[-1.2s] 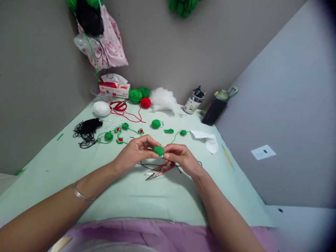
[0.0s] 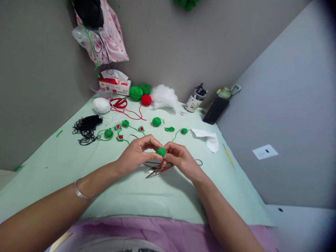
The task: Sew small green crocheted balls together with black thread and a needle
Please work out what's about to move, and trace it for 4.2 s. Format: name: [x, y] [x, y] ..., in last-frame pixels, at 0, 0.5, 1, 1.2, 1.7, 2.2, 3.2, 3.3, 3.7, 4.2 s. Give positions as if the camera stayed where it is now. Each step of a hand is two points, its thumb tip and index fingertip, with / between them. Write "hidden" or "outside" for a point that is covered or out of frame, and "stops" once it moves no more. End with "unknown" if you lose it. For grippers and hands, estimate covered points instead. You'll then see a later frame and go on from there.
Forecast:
small green crocheted ball: [161, 151] [160, 149] [161, 150] [161, 149] [162, 151] [159, 149] [138, 130] [145, 136] [154, 147] [153, 148]
black thread with needle: [153, 164] [154, 163] [153, 163] [153, 163] [153, 163] [159, 162] [184, 133] [184, 134] [160, 147] [180, 138]
left hand: [164, 158]/[159, 150] [164, 155]/[158, 147] [164, 154]/[158, 148] [164, 153]/[157, 148] [164, 155]/[158, 149] [163, 153]/[158, 148] [143, 129]/[139, 129] [148, 133]/[147, 132] [158, 143]/[159, 145] [155, 142]/[160, 142]
right hand: [161, 155]/[162, 155] [164, 155]/[160, 152] [160, 155]/[161, 155] [160, 155]/[162, 155] [162, 153]/[161, 144] [165, 148]/[163, 148] [240, 124]/[242, 137] [234, 125]/[233, 134] [163, 146]/[156, 152] [207, 131]/[201, 133]

